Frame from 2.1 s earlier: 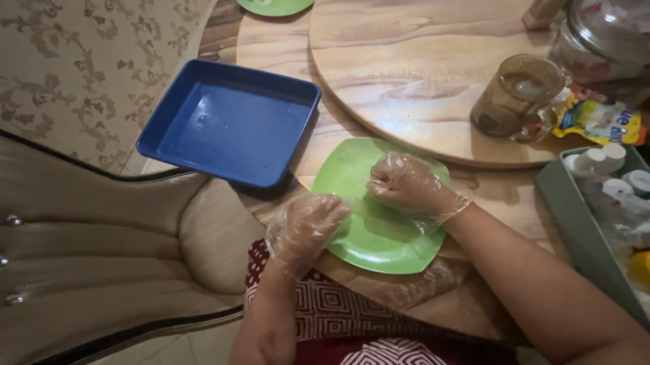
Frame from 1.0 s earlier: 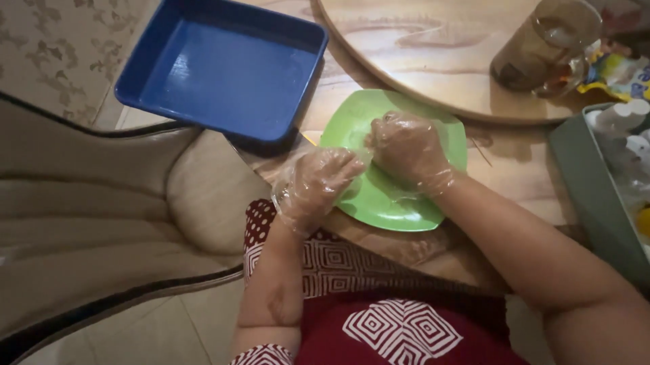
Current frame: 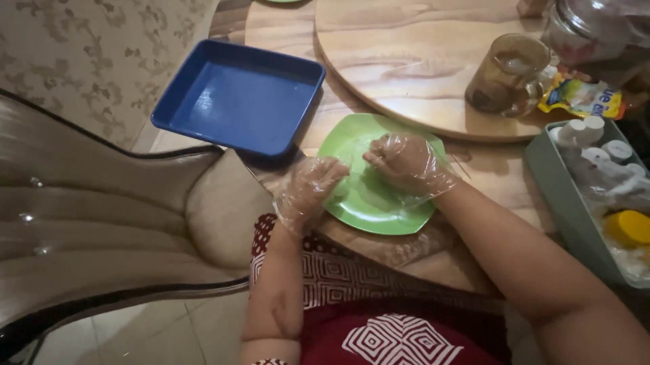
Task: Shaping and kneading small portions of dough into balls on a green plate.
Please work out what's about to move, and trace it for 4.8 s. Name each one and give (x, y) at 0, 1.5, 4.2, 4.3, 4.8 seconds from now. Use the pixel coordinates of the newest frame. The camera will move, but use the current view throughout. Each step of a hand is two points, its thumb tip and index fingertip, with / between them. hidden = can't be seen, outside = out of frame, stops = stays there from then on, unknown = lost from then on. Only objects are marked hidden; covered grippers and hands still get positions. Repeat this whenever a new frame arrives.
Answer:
left hand: (348, 181)/(346, 174) (334, 181)/(345, 168) (353, 172)/(350, 146) (349, 164)/(350, 145) (335, 170)/(331, 150)
right hand: (366, 155)/(377, 161) (354, 162)/(362, 146) (365, 76)/(395, 44) (371, 126)/(390, 104) (356, 183)/(369, 171)

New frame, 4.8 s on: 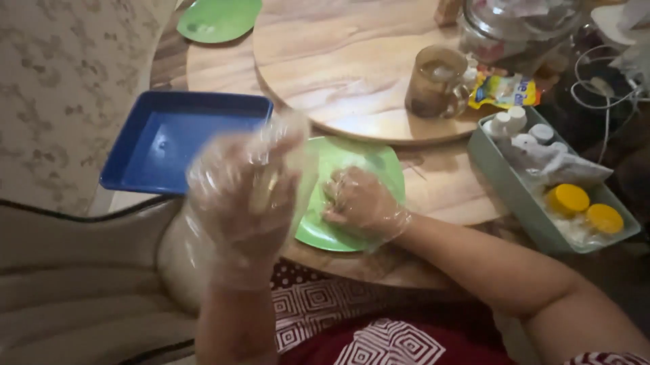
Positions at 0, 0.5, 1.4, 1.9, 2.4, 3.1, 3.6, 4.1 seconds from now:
left hand: (298, 206)/(289, 187) (326, 181)/(315, 167) (295, 222)/(234, 185) (326, 139)/(326, 146) (280, 222)/(274, 157) (321, 202)/(290, 143) (359, 219)/(353, 202) (378, 207)/(355, 212)
right hand: (322, 211)/(333, 196) (325, 222)/(339, 206) (344, 158)/(336, 135) (358, 164)/(363, 144) (312, 268)/(303, 255) (349, 324)/(337, 341) (338, 173)/(338, 165) (346, 160)/(341, 170)

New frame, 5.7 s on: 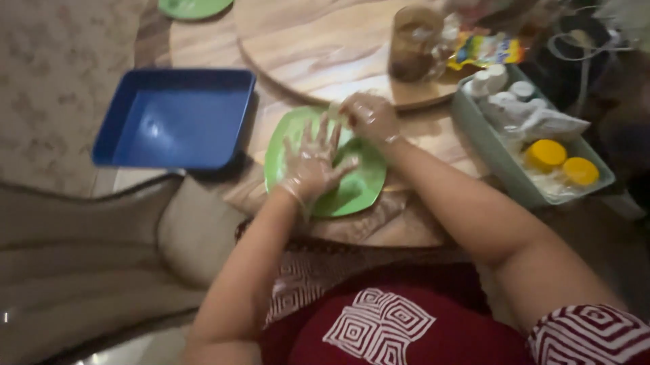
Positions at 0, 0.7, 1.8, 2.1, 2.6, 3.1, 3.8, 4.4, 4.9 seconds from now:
left hand: (358, 163)/(335, 126) (190, 162)/(244, 104) (295, 140)/(293, 122) (292, 142)/(289, 124) (299, 141)/(294, 121) (300, 144)/(292, 123) (297, 136)/(296, 121) (297, 145)/(299, 129) (303, 143)/(307, 128)
right hand: (353, 102)/(342, 109) (302, 180)/(309, 180) (311, 147)/(315, 152) (308, 171)/(302, 149) (300, 170)/(313, 169) (308, 157)/(320, 167) (308, 131)/(304, 130) (313, 135)/(300, 134) (311, 140)/(299, 138)

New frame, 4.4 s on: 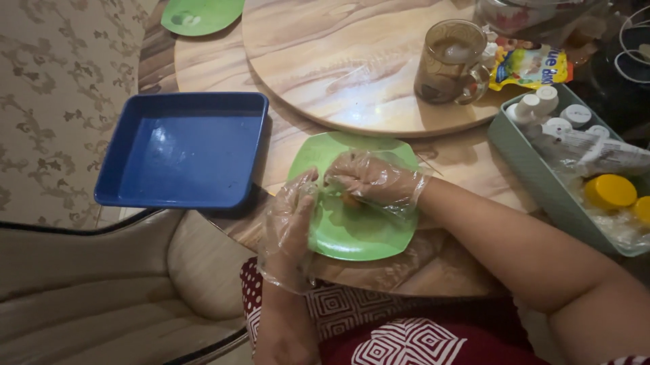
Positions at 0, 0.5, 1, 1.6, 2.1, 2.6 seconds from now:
left hand: (320, 198)/(320, 173) (327, 194)/(328, 172) (314, 186)/(318, 169) (331, 192)/(319, 175) stops
right hand: (334, 175)/(318, 171) (332, 182)/(318, 178) (335, 194)/(315, 171) (339, 195)/(322, 173) (339, 195)/(325, 175) (334, 189)/(325, 170)

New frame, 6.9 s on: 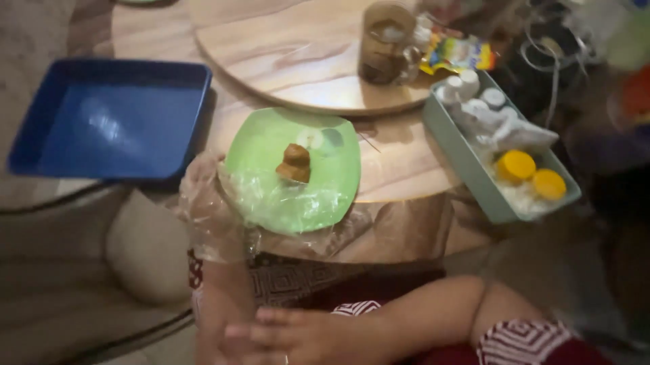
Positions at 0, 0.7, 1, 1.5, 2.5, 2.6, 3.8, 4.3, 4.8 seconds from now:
left hand: (212, 168)/(217, 159) (206, 171)/(213, 158) (221, 217)/(223, 159) (383, 287)/(378, 275) (335, 220)/(321, 216) (342, 221)/(330, 219) (388, 270)/(389, 277) (387, 292)/(400, 287) (333, 314)/(335, 293)
right hand: outside (342, 246)/(312, 245) (316, 248)/(296, 246) (389, 169)/(314, 147) (378, 201)/(319, 163) (369, 208)/(323, 167) (372, 249)/(344, 183) (318, 199)/(317, 178) (279, 284)/(251, 251)

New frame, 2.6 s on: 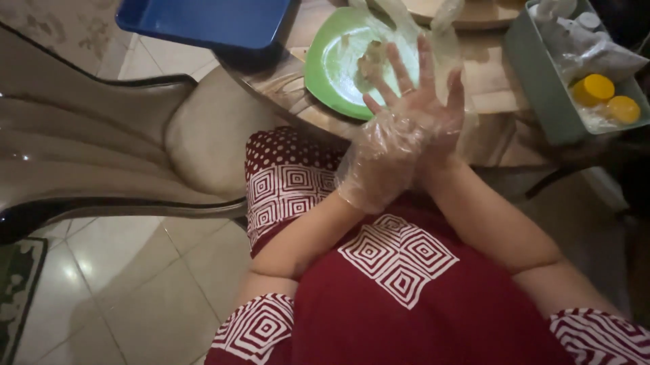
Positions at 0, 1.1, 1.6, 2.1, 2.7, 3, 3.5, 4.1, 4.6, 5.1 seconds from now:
brown dough lump: (373, 60) (373, 60) (373, 60) (373, 60) (373, 60) (373, 60) hidden hidden (377, 72) (396, 70)
left hand: (391, 136)/(381, 130) (439, 164)/(440, 168) (451, 155)/(466, 152) (398, 164)/(405, 145) (402, 188)/(406, 193) (425, 188)/(422, 198) (420, 189)/(426, 196) (369, 78)/(378, 82) (360, 77)/(363, 48) (379, 70)/(367, 46)
right hand: (460, 72)/(421, 37) (499, 42)/(469, 11) (400, 76)/(405, 57) (352, 135)/(338, 95) (352, 150)/(334, 122) (349, 111)/(342, 88) (351, 59)/(358, 58) (369, 77)/(372, 77) (371, 69)/(374, 82) (396, 45)/(396, 51)

